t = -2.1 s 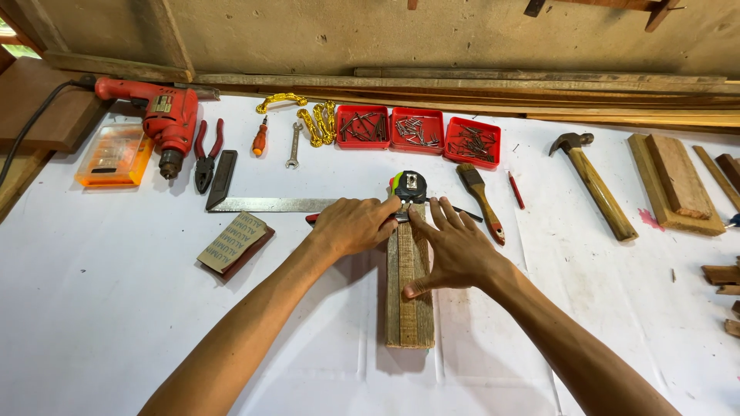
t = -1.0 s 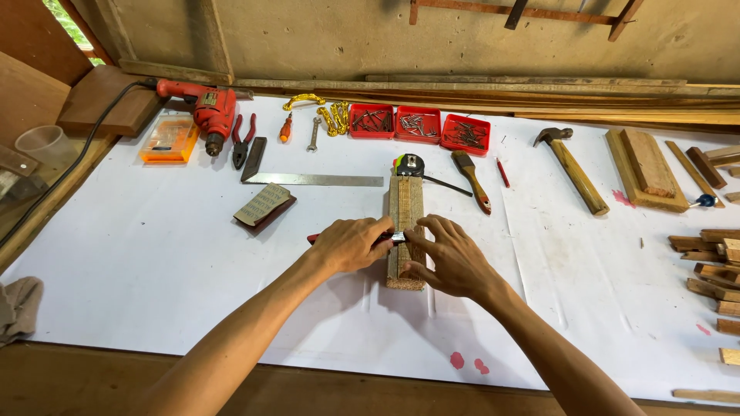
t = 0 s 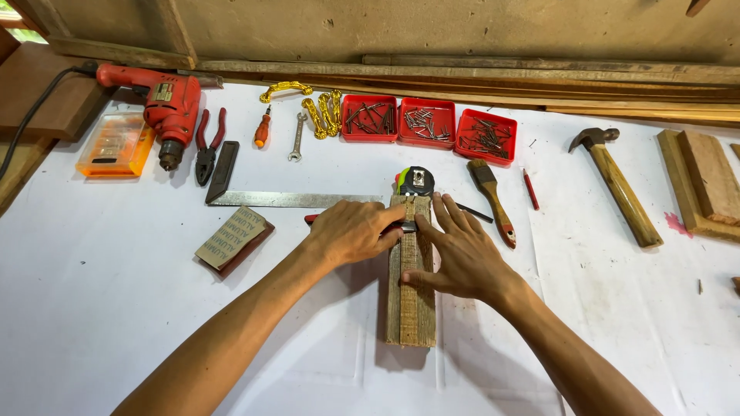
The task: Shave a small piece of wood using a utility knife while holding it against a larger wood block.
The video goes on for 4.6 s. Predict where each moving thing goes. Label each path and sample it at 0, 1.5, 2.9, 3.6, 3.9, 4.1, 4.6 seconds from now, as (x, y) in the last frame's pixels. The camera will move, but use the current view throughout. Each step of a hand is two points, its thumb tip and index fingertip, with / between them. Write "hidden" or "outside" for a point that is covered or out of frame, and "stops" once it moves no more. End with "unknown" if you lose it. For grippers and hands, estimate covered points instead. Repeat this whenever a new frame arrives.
red utility knife: (358, 223) (361, 210) (264, 309) (260, 314) stops
thin wood strip: (408, 268) (410, 270) (410, 264) (410, 264) (412, 270) (406, 272) (370, 272)
left hand: (401, 234)/(392, 221) (399, 215)/(391, 206) (308, 309)/(305, 285) (404, 295)/(396, 262) (424, 334)/(390, 293) (408, 331)/(387, 279) (338, 331)/(332, 322)
right hand: (402, 283)/(417, 215) (404, 286)/(419, 203) (327, 348)/(326, 284) (426, 304)/(413, 274) (428, 307)/(417, 275) (425, 309)/(411, 279) (378, 301)/(363, 265)

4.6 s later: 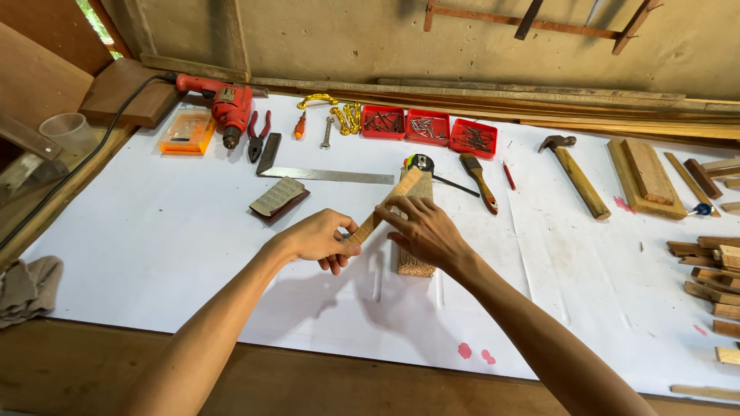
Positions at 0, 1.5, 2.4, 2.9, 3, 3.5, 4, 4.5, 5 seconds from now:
red utility knife: (296, 248) (296, 248) (296, 248) (296, 248) (296, 248) (315, 238) (338, 230) (359, 238) (362, 225)
thin wood strip: (383, 210) (411, 259) (412, 224) (412, 218) stops
left hand: (359, 250)/(353, 249) (404, 207)/(409, 191) (413, 253)/(404, 210) (413, 248)/(405, 199) (404, 239)/(399, 194) (319, 246)/(316, 220) (340, 242)/(346, 228) (395, 243)/(384, 234) (398, 232)/(377, 230)
right hand: (387, 238)/(377, 208) (408, 241)/(413, 207) (411, 280)/(413, 215) (413, 276)/(414, 210) (417, 268)/(413, 206) (340, 248)/(333, 227) (361, 239)/(363, 231) (417, 260)/(414, 202) (410, 253)/(413, 196)

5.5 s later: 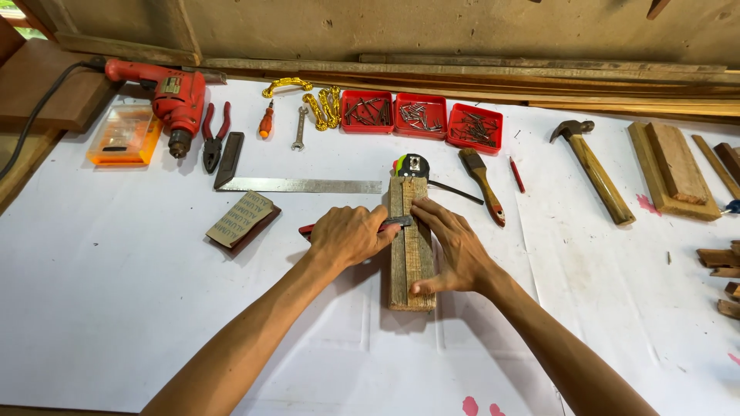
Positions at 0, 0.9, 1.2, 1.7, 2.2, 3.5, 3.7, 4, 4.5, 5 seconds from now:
red utility knife: (353, 226) (356, 205) (354, 193) (353, 225) (359, 191) (361, 188) (363, 182) (362, 205) (316, 288) (301, 301)
left hand: (398, 227)/(372, 227) (398, 217)/(372, 218) (397, 203)/(373, 206) (398, 225)/(372, 227) (401, 199)/(375, 202) (401, 201)/(377, 203) (403, 195)/(381, 198) (403, 196)/(380, 198) (360, 256)/(345, 244) (352, 266)/(335, 254)
right hand: (412, 294)/(418, 207) (410, 291)/(420, 204) (409, 293)/(416, 210) (411, 285)/(422, 201) (412, 296)/(421, 211) (414, 295)/(424, 209) (415, 292)/(425, 209) (418, 289)/(424, 207) (402, 270)/(407, 218) (402, 250)/(413, 218)

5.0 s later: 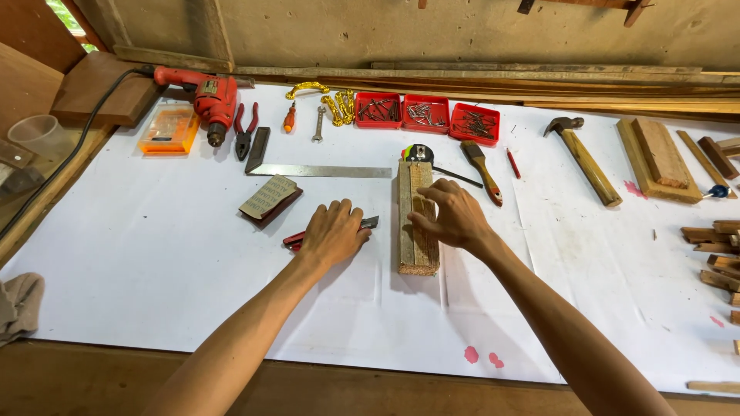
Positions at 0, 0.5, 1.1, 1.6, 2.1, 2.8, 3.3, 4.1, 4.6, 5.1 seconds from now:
red utility knife: (328, 233) (318, 219) (318, 219) (318, 219) (318, 219) (322, 221) (359, 229) (363, 211) (366, 204) (367, 215)
thin wood strip: (419, 215) (424, 217) (422, 195) (456, 198) stops
left hand: (367, 235)/(351, 225) (396, 194)/(394, 171) (389, 195)/(391, 172) (396, 196)/(394, 202) (395, 191)/(388, 200) (352, 234)/(343, 225) (385, 199)/(390, 194) (380, 200)/(391, 189) (381, 196)/(391, 188) (385, 196)/(395, 191)
right hand: (411, 218)/(420, 191) (413, 191)/(423, 176) (427, 194)/(421, 189) (418, 202)/(414, 194) (413, 201)/(404, 192) (405, 196)/(402, 193) (399, 198)/(400, 193) stops

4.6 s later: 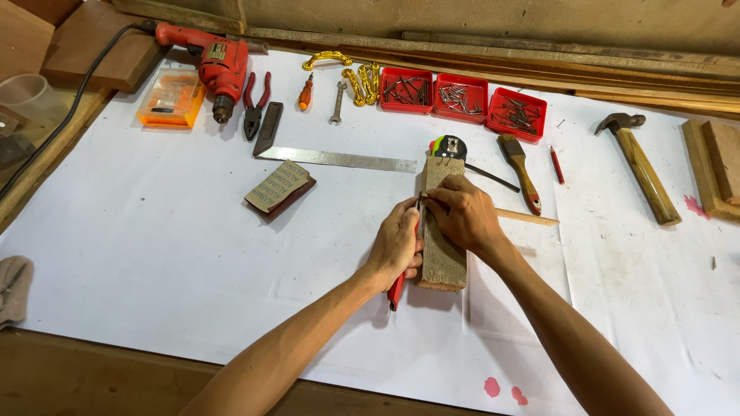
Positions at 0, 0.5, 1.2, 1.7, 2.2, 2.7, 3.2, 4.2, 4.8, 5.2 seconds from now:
red utility knife: (405, 257) (404, 262) (406, 260) (404, 260) (406, 256) (402, 259) (399, 261) (355, 245) (334, 250) (334, 250)
thin wood strip: (491, 210) (492, 213) (491, 214) (490, 216) (492, 214) (492, 214) (492, 214) (499, 215) (467, 196) (474, 252)
left hand: (411, 210)/(422, 199) (415, 211)/(426, 202) (415, 210)/(425, 203) (416, 209)/(423, 210) (417, 209)/(429, 203) (419, 210)/(427, 198) (414, 215)/(423, 200) (400, 236)/(393, 211) (426, 185)/(430, 187) (423, 184)/(415, 193)
right hand: (428, 201)/(429, 194) (431, 204)/(432, 196) (430, 204)/(429, 197) (431, 208)/(430, 200) (429, 204)/(431, 199) (430, 204)/(431, 197) (431, 204)/(432, 197) (437, 206)/(431, 197) (443, 198)/(441, 178) (443, 209)/(448, 198)

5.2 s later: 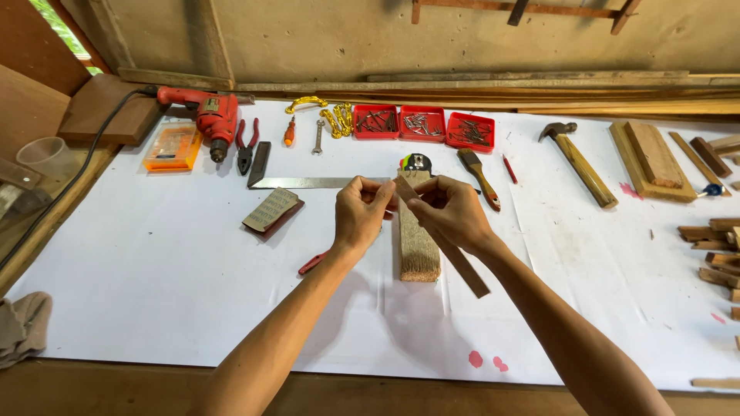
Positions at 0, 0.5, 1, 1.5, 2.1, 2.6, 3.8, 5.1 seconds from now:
thin wood strip: (442, 237) (416, 236) (417, 224) (418, 226) (411, 215) (411, 215) (411, 215) (418, 237)
folded sandpaper: (272, 211) (272, 211) (272, 211) (272, 211) (272, 211) (258, 203) (407, 245) (420, 219)
left hand: (393, 183)/(388, 192) (423, 228)/(418, 208) (422, 212)/(415, 196) (417, 227)/(403, 211) (286, 229)/(265, 194) (268, 223)/(250, 200) (400, 251)/(395, 253) (405, 231)/(418, 220)
right hand: (411, 203)/(415, 196) (423, 219)/(425, 201) (421, 208)/(420, 195) (417, 209)/(416, 201) (298, 216)/(279, 192) (278, 212)/(254, 193) (415, 262)/(408, 239) (421, 270)/(433, 190)

